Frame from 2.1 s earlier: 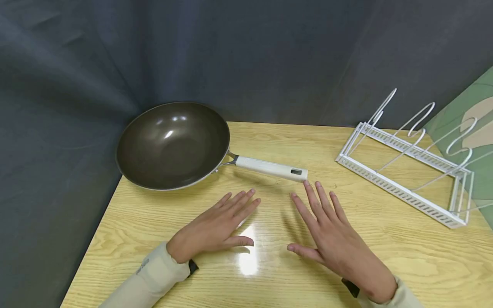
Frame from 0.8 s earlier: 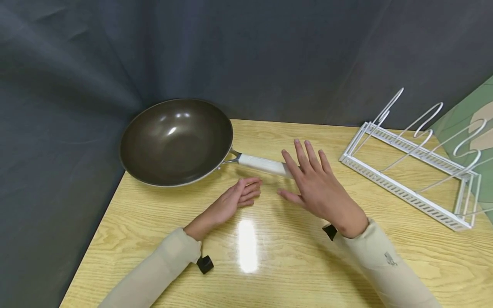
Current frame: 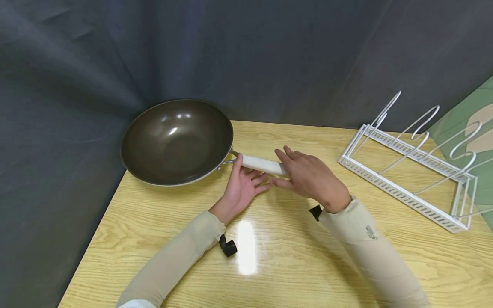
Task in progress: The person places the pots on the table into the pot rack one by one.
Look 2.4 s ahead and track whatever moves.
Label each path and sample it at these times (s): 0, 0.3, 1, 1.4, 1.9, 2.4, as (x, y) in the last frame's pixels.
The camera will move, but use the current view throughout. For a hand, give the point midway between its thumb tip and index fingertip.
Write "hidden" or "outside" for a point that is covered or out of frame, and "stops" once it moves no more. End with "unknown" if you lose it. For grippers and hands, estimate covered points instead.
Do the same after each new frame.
left hand: (255, 157) (252, 152) (253, 142) stops
right hand: (281, 166) (279, 166) (281, 181) (284, 183) (282, 184) (276, 190)

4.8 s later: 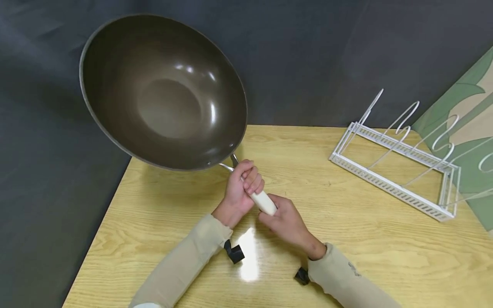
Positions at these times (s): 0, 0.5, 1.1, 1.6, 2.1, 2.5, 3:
white wok with dark interior and white handle: (164, 93) (183, 75) (235, 58) (274, 53) (317, 50) (356, 50) (405, 51)
left hand: (253, 170) (274, 166) (306, 164) (326, 170) (345, 171) (358, 175) (371, 177)
right hand: (266, 213) (279, 210) (299, 211) (307, 211) (316, 209) (323, 211) (328, 212)

